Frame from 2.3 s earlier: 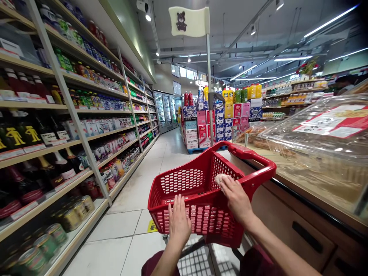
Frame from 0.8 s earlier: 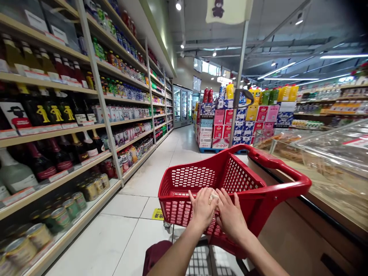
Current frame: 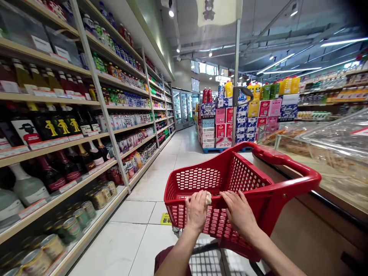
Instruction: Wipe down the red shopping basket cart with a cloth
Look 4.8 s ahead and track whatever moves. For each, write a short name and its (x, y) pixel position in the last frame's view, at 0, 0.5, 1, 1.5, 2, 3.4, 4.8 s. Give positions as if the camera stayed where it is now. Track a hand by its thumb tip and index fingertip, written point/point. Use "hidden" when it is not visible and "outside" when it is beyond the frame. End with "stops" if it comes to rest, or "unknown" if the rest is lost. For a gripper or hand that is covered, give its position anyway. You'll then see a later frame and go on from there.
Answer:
small white cloth: (206, 198) (199, 199) (170, 198) (195, 197) (195, 195) (202, 196) (190, 195)
left hand: (206, 205)/(208, 193) (193, 206)/(199, 197) (174, 205)/(179, 193) (188, 203)/(194, 192) (185, 203)/(192, 193) (192, 203)/(199, 192) (189, 202)/(195, 190)
right hand: (231, 205)/(221, 194) (234, 200)/(227, 190) (236, 201)/(229, 192) (242, 194)/(240, 188) (243, 195)/(239, 189) (255, 192)/(251, 187) (257, 195)/(249, 187)

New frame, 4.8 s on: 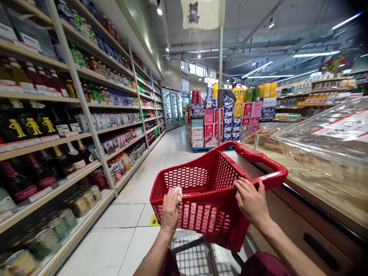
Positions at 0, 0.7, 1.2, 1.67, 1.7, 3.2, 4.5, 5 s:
small white cloth: (178, 195) (190, 195) (167, 195) (162, 197) (167, 196) (201, 195) (262, 172) (256, 172)
left hand: (177, 202)/(183, 190) (176, 204)/(185, 192) (165, 204)/(171, 191) (166, 204)/(171, 191) (167, 204)/(172, 191) (201, 202)/(199, 185) (196, 209)/(194, 194) (197, 209)/(193, 191)
right hand: (238, 192)/(232, 184) (238, 193)/(231, 186) (237, 194)/(232, 187) (236, 194)/(231, 187) (236, 194)/(231, 187) (203, 200)/(200, 188) (262, 181)/(255, 172) (267, 179)/(256, 170)

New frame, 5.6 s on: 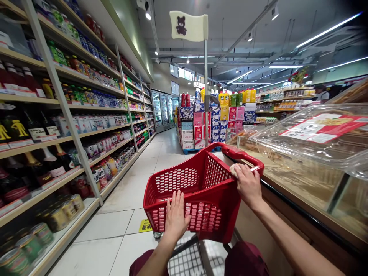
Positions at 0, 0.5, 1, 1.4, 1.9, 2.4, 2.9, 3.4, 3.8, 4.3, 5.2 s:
red shopping cart: (197, 192) (197, 193) (199, 194) (199, 193) (203, 191) (204, 191) (204, 191) (203, 187) (200, 185) stops
small white cloth: (236, 169) (209, 183) (201, 188) (194, 191) (199, 186) (167, 199) (174, 205) (192, 207) (199, 192) (213, 197) (244, 163)
left hand: (186, 214)/(183, 194) (185, 216)/(181, 196) (178, 216)/(175, 198) (172, 215)/(168, 198) (161, 220)/(155, 204) (159, 225)/(158, 204) (156, 227)/(156, 204) (177, 218)/(176, 197) (184, 212)/(182, 194) (192, 209)/(189, 189) (190, 212)/(189, 190)
right hand: (234, 182)/(229, 173) (219, 190)/(210, 181) (215, 194)/(203, 186) (208, 197)/(196, 188) (201, 195)/(193, 186) (173, 207)/(166, 201) (180, 218)/(171, 211) (197, 215)/(188, 207) (206, 209)/(197, 201) (220, 204)/(211, 195) (248, 182)/(242, 171)

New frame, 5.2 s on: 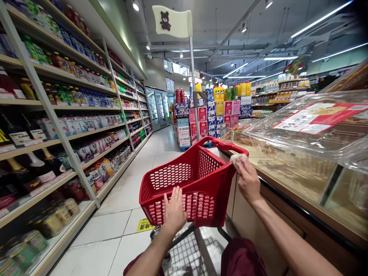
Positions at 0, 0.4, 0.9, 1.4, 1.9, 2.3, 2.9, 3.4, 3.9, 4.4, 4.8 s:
red shopping cart: (190, 184) (188, 185) (189, 188) (182, 190) (177, 192) (177, 192) (170, 190) (171, 190) (174, 190) (177, 188) (183, 190)
small white cloth: (236, 159) (236, 153) (200, 197) (173, 200) (150, 215) (144, 228) (176, 183) (183, 178) (203, 167) (189, 183) (186, 206)
right hand: (241, 179)/(235, 168) (243, 175)/(236, 163) (210, 200)/(199, 194) (182, 213)/(171, 206) (159, 225)/(147, 220) (150, 229)/(139, 226) (183, 187)/(175, 182) (194, 176)/(186, 174) (208, 174)/(200, 169) (193, 186)/(186, 183) (195, 210)/(185, 203)

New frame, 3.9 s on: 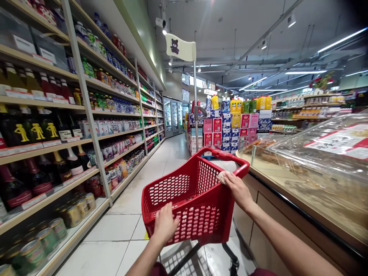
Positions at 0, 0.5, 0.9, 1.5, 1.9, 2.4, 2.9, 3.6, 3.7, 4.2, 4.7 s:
red shopping cart: (193, 197) (195, 195) (202, 199) (208, 194) (207, 192) (204, 189) (203, 190) (202, 190) (203, 188) stops
small white cloth: (223, 177) (208, 192) (205, 216) (212, 219) (204, 218) (214, 220) (224, 241) (229, 246) (236, 230) (226, 212) (226, 212)
left hand: (175, 220)/(174, 203) (191, 232)/(186, 208) (202, 242)/(195, 219) (199, 230)/(205, 219) (193, 225)/(198, 215) (192, 227)/(199, 217) (206, 238)/(212, 216) (201, 238)/(209, 217) (200, 238)/(209, 217) (202, 239)/(209, 218) (204, 242)/(210, 219)
right hand: (229, 186)/(220, 179) (212, 195)/(205, 191) (215, 221)/(204, 212) (221, 238)/(210, 221) (214, 232)/(205, 218) (223, 243)/(213, 230) (231, 246)/(221, 236) (241, 244)/(229, 236) (245, 241)/(235, 228) (233, 221)/(226, 212) (228, 222)/(220, 216)

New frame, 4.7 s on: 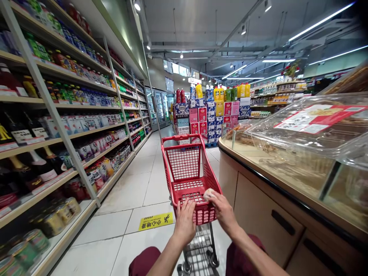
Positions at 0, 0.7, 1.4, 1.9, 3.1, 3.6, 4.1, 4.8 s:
small white cloth: (209, 195) (208, 197) (200, 199) (218, 193) (201, 198) (221, 192) (209, 194) (216, 193)
left hand: (191, 225)/(196, 203) (189, 225)/(192, 202) (188, 224)/(192, 203) (186, 223)/(190, 202) (191, 228)/(193, 203) (190, 228)/(190, 201) (191, 226)/(191, 201) (187, 223)/(187, 201)
right hand: (211, 204)/(204, 200) (214, 201)/(208, 196) (207, 205)/(199, 198) (216, 204)/(209, 194) (209, 208)/(200, 197) (218, 208)/(211, 195) stops

